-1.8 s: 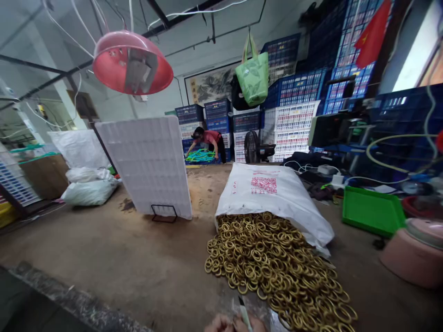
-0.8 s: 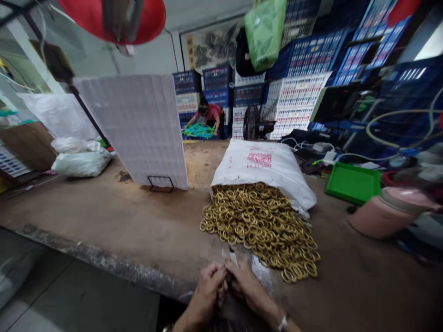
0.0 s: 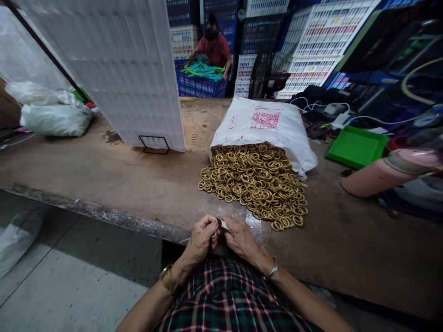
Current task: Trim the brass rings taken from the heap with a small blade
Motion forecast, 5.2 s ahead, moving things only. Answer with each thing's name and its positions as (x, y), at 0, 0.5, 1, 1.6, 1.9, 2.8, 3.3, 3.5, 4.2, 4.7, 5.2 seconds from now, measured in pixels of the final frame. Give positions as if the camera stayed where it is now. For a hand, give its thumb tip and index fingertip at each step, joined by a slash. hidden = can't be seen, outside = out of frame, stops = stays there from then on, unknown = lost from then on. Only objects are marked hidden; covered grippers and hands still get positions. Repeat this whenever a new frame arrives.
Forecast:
small blade with white handle: (224, 224) (226, 215) (228, 199) (237, 202) (236, 205) (230, 210) (227, 218) (224, 220) (228, 203) (225, 204) (236, 206)
handful of brass rings: (212, 238) (213, 239) (204, 235) (207, 233) (213, 221) hidden hidden hidden (209, 237) (208, 233) (213, 214)
brass ring: (218, 224) (226, 231) hidden hidden hidden hidden hidden hidden hidden hidden hidden
brass ring: hidden hidden hidden (231, 204) (226, 213) (220, 217) (221, 216) (218, 216) (215, 225) hidden hidden
left hand: (217, 221)/(216, 227) (222, 228)/(220, 236) (208, 219)/(210, 220) (215, 216)/(213, 219) (222, 218)/(225, 212) (221, 219)/(220, 225) (220, 217)/(218, 221) (219, 216)/(218, 220) (215, 220)/(217, 229) (213, 217)/(213, 221) (222, 211)/(224, 207)
right hand: (228, 232)/(220, 229) (231, 220)/(225, 216) (231, 202)/(230, 197) (235, 202)/(231, 201) (228, 209)/(228, 210) (222, 213)/(224, 220) (229, 221)/(224, 222) (230, 227)/(222, 224) (229, 205)/(229, 201) (232, 207)/(227, 204) (226, 208)/(229, 213)

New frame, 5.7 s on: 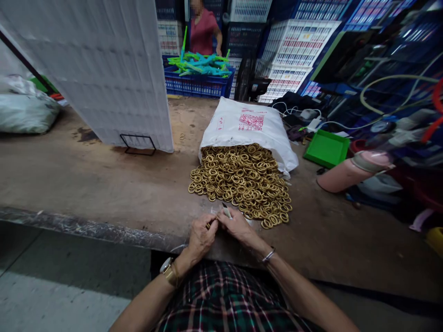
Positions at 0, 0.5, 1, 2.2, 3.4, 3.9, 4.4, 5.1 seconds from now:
small blade with white handle: (227, 211) (226, 211) (221, 223) (223, 197) (230, 200) (230, 207) (223, 210) (223, 210)
handful of brass rings: (208, 225) (207, 227) hidden (202, 237) (205, 237) (200, 228) (196, 219) (201, 225)
brass ring: hidden hidden hidden hidden hidden (219, 208) (212, 217) (213, 219)
left hand: (216, 221)/(220, 220) (219, 221)/(219, 226) (214, 218)/(214, 225) (207, 221)/(208, 224) (215, 218)/(213, 219) (210, 208)/(210, 207) (207, 214)/(208, 212) (210, 221)/(211, 222)
right hand: (217, 213)/(221, 220) (218, 215)/(220, 221) (223, 226)/(219, 228) (230, 201)/(225, 192) (233, 202)/(228, 205) (220, 206)/(219, 215) (215, 213)/(221, 222) (213, 213)/(216, 222)

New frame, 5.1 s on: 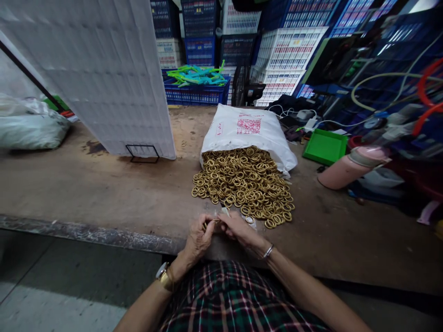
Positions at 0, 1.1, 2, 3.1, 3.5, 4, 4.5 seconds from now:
small blade with white handle: (226, 211) (219, 224) (227, 208) (221, 218) (220, 218) (223, 216) (217, 227)
handful of brass rings: (206, 226) hidden (204, 243) (200, 231) (206, 245) (205, 246) (199, 233)
brass ring: (217, 220) (213, 223) (209, 229) hidden hidden hidden hidden
left hand: (214, 222)/(215, 223) (214, 220)/(212, 228) (208, 223)/(209, 231) (212, 224)/(211, 232) (212, 225)/(212, 232) (209, 224)/(211, 230) (211, 225)/(210, 234)
right hand: (217, 215)/(220, 223) (224, 230)/(218, 229) (227, 210)/(229, 209) (215, 219)/(216, 224) (214, 219)/(218, 225) (218, 219)/(217, 226) (222, 233)/(215, 231)

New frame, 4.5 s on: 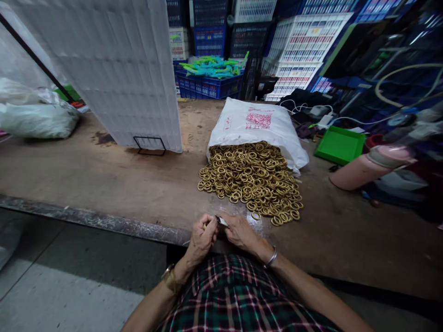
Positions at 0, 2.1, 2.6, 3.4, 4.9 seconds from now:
small blade with white handle: (222, 221) (252, 208) (247, 221) (241, 222) (234, 202)
brass ring: hidden (241, 212) (240, 230) (232, 228) (220, 229)
left hand: (217, 219)/(216, 227) (223, 268)/(226, 271) (242, 228)/(238, 235) (235, 228)/(232, 233) (222, 225)/(222, 231)
right hand: (228, 227)/(220, 225) (242, 210)/(243, 209) (238, 227)/(237, 225) (233, 224)/(232, 231) (236, 204)/(236, 200)

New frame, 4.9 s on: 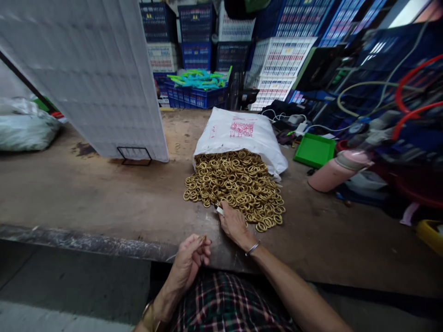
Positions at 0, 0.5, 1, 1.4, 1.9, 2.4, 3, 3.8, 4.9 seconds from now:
small blade with white handle: (219, 210) (218, 213) (214, 223) (213, 224) (211, 234) (207, 237) (218, 205) (213, 224) (208, 231)
brass ring: (203, 240) (197, 248) hidden hidden hidden hidden (190, 259) hidden hidden
brass ring: hidden hidden (205, 232) (203, 235) (202, 234) (199, 239) (195, 244) hidden hidden
left hand: (204, 236)/(205, 242) (199, 230)/(199, 238) (204, 234)/(206, 237) (205, 236)/(205, 242) (198, 234)/(201, 240) (200, 238)/(201, 248) (197, 238)/(200, 234) unknown
right hand: (222, 213)/(221, 208) (220, 216)/(217, 214) (206, 225)/(209, 235) (205, 229)/(208, 241) (211, 238)/(207, 240) (212, 241)/(207, 237) (220, 207)/(222, 203) (206, 225)/(205, 229) (211, 235)/(206, 236)

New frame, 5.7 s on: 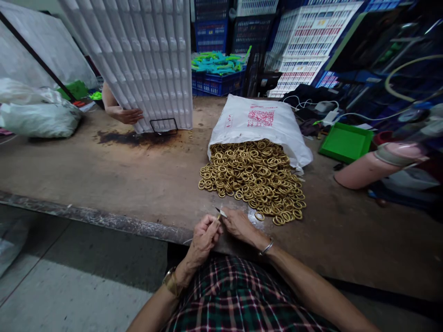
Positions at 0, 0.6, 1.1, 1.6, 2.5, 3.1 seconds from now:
small blade with white handle: (221, 213) (226, 212) (225, 219) (230, 192) (241, 194) (227, 212)
brass ring: (218, 219) (219, 223) (219, 219) (210, 226) hidden hidden
brass ring: hidden hidden hidden hidden (235, 194) (217, 215)
left hand: (218, 220)/(218, 229) (219, 223)/(220, 230) (216, 220)/(218, 226) (210, 218)/(213, 226) (210, 213)/(211, 223) (215, 213)/(215, 219)
right hand: (225, 218)/(222, 220) (218, 214)/(222, 225) (225, 221)/(223, 226) (230, 193)/(230, 187) (234, 192)/(233, 192) (217, 214)/(220, 219)

